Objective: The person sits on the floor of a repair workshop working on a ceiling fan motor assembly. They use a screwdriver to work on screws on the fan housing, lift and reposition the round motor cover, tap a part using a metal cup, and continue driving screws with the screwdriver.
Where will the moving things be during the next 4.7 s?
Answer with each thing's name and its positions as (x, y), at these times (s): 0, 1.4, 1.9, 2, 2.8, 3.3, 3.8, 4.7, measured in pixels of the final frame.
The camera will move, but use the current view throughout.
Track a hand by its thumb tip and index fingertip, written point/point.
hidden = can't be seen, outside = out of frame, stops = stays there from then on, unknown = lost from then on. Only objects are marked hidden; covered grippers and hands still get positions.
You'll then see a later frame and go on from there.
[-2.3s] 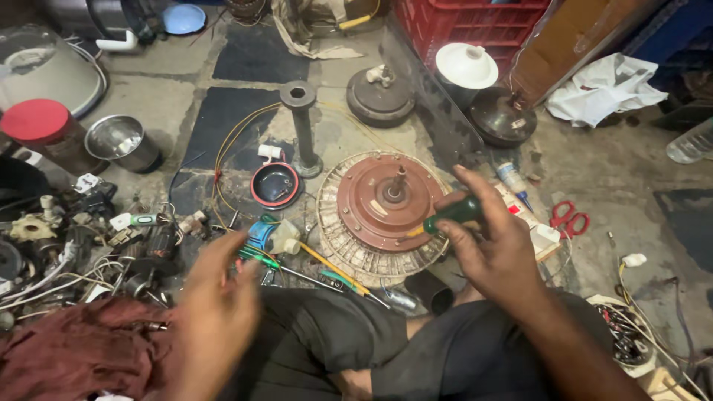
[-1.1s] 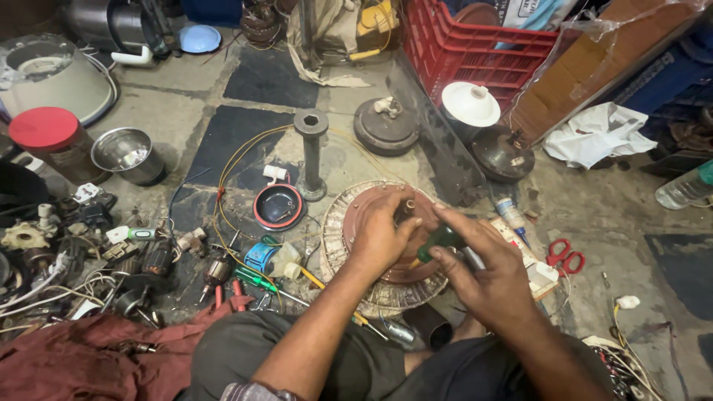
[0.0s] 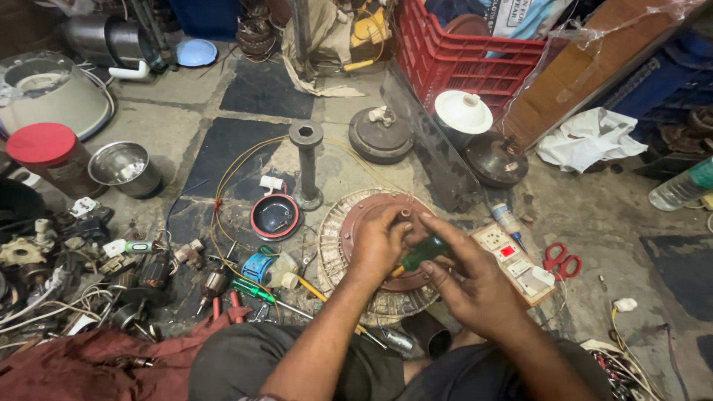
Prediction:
green-handled screwdriver with yellow shaft: (416, 258) (477, 196) (465, 191) (466, 191) (465, 196) (463, 192) (462, 193) (465, 181)
left hand: (408, 226)/(407, 210) (416, 225)/(409, 215) (416, 230)/(411, 216) (415, 231)/(408, 217) (416, 234)/(407, 219) (419, 236)/(406, 220) (412, 234)/(404, 208) (416, 244)/(414, 218)
right hand: (425, 269)/(427, 219) (482, 193)/(507, 148) (464, 180)/(477, 137) (468, 180)/(478, 138) (468, 182)/(478, 142) (462, 187)/(469, 149) (459, 188)/(470, 150) (475, 171)/(493, 129)

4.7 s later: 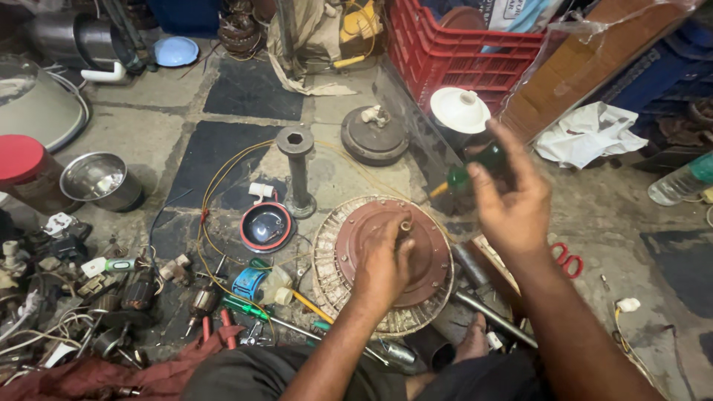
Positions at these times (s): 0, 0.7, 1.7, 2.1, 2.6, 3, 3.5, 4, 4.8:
green-handled screwdriver with yellow shaft: (460, 177) (371, 187) (380, 181) (370, 185) (356, 177) (352, 173) (363, 169) (351, 171) (348, 170)
left hand: (410, 243)/(408, 217) (413, 248)/(408, 225) (415, 244)/(410, 218) (415, 240)/(409, 223) (417, 235)/(414, 223) (416, 227)/(413, 215) (423, 234)/(409, 207) (410, 222)/(401, 202) (415, 224)/(402, 202)
right hand: (471, 166)/(489, 120) (380, 183)/(381, 135) (395, 175)/(402, 126) (378, 191)/(378, 141) (358, 176)/(356, 122) (357, 173)/(346, 126) (354, 166)/(366, 122) (351, 173)/(341, 124) (355, 174)/(333, 130)

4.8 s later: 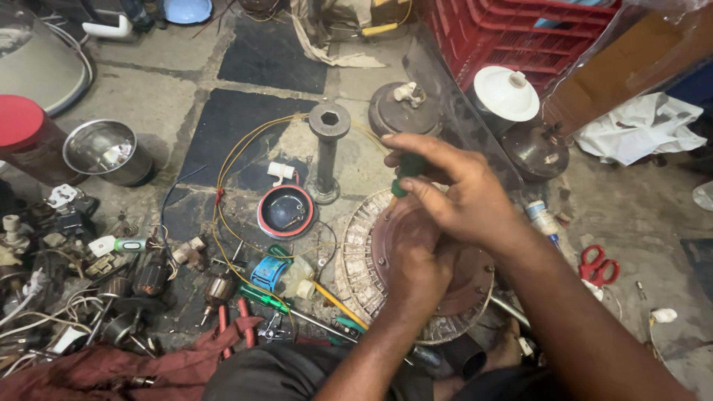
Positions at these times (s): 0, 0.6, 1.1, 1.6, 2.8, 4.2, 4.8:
green-handled screwdriver with yellow shaft: (402, 183) (535, 193) (523, 197) (512, 194) (597, 232) (520, 236) (520, 238)
round reddish-brown ceiling fan motor: (430, 255) (431, 251) (426, 250) (426, 247) (421, 241) (416, 236) (420, 235)
left hand: (462, 239)/(450, 215) (448, 245)/(453, 216) (451, 243)/(435, 228) (433, 237)/(438, 218) (449, 237)/(417, 206) (439, 236)/(385, 184) (445, 230)/(423, 181)
right hand: (409, 187)/(391, 138) (549, 188)/(583, 135) (530, 192)/(559, 140) (505, 180)/(523, 145) (624, 232)/(672, 189) (504, 232)/(516, 190) (520, 231)/(542, 176)

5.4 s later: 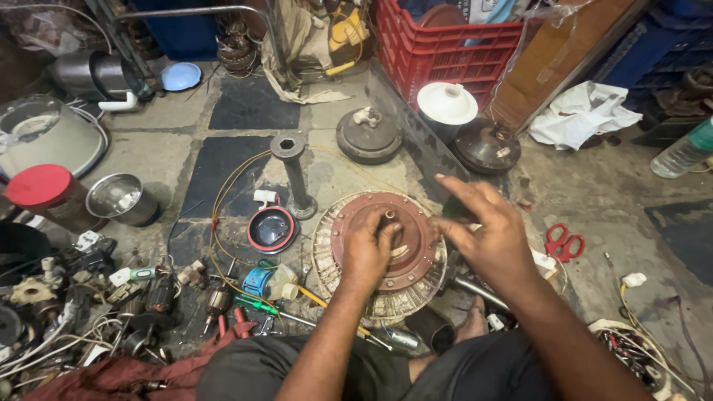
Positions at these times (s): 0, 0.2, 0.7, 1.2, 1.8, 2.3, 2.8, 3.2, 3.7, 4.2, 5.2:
green-handled screwdriver with yellow shaft: (449, 213) (440, 218) (450, 212) (445, 211) (434, 224) (451, 235) (446, 247) (461, 225) (432, 166) (426, 166) (449, 181)
left hand: (395, 226)/(389, 211) (393, 223)/(393, 209) (396, 225)/(389, 213) (394, 224)/(390, 211) (398, 174)/(408, 211) (397, 221)/(401, 210) (404, 229)/(362, 188) (399, 227)/(375, 187) (403, 233)/(385, 192) (404, 233)/(386, 191) (381, 226)/(391, 207)
right hand: (436, 225)/(442, 178) (437, 235)/(426, 199) (443, 220)/(429, 180) (440, 220)/(430, 178) (431, 228)/(430, 190) (425, 209)/(432, 192) (420, 221)/(422, 214) (434, 207)/(441, 194) (433, 139)/(442, 130) (430, 155)/(428, 126) (451, 169)/(466, 124)

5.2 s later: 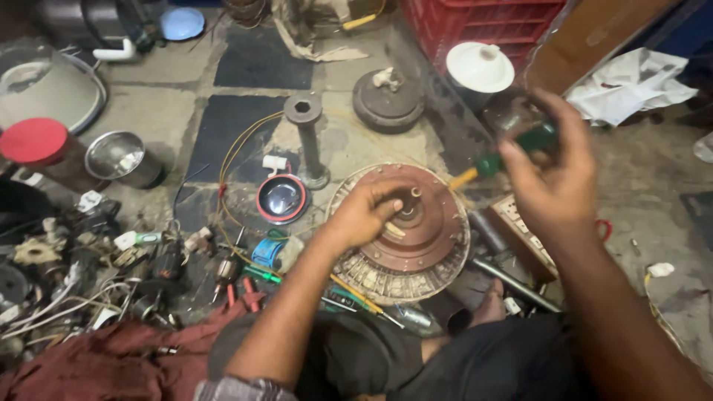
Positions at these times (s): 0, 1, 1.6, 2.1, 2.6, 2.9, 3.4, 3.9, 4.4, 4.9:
green-handled screwdriver with yellow shaft: (492, 164) (462, 238) (447, 240) (459, 223) (367, 165) (362, 171) (348, 159) (352, 159) (547, 173) (495, 213)
left hand: (404, 205)/(415, 186) (416, 200)/(420, 187) (416, 200)/(421, 182) (420, 193)/(416, 179) (430, 204)/(417, 177) (432, 202)/(417, 173) (426, 209)/(418, 191) (424, 198)/(422, 190) (363, 196)/(334, 174) (423, 193)/(380, 150)
right hand: (496, 150)/(522, 99) (465, 226)/(494, 196) (447, 255)/(436, 218) (455, 229)/(459, 187) (373, 150)/(379, 120) (365, 157)/(371, 126) (334, 157)/(347, 129) (353, 154)/(356, 135) (538, 184)/(532, 184) (490, 216)/(492, 228)

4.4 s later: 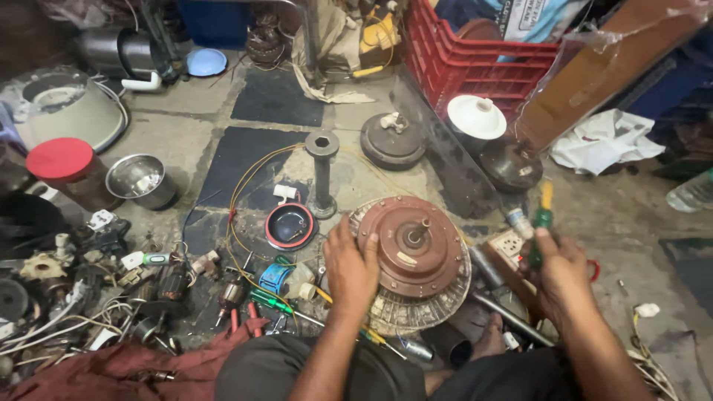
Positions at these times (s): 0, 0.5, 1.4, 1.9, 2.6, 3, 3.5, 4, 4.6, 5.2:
green-handled screwdriver with yellow shaft: (543, 221) (495, 256) (492, 231) (494, 233) (466, 304) (458, 314) (447, 322) hidden hidden hidden
round reddish-brown ceiling fan motor: (408, 245) (406, 246) (416, 283) (423, 280) (404, 243) (401, 241) (402, 240) (394, 241) (391, 250) (391, 250)
left hand: (376, 234)/(349, 213) (431, 234)/(391, 192) (397, 249)/(398, 231) (414, 249)/(403, 230) (419, 229)/(418, 217) (418, 227)/(414, 215) (422, 193)/(417, 220) (415, 198)/(411, 225) (408, 240)/(403, 213) (419, 231)/(392, 210)
right hand: (535, 230)/(529, 231) (491, 258)/(492, 271) (498, 225)/(498, 206) (478, 242)/(480, 227) (460, 284)/(456, 289) (455, 295)/(451, 294) (451, 297)/(446, 293) (414, 272)/(439, 235) (423, 271)/(437, 243) (422, 274)/(435, 244)

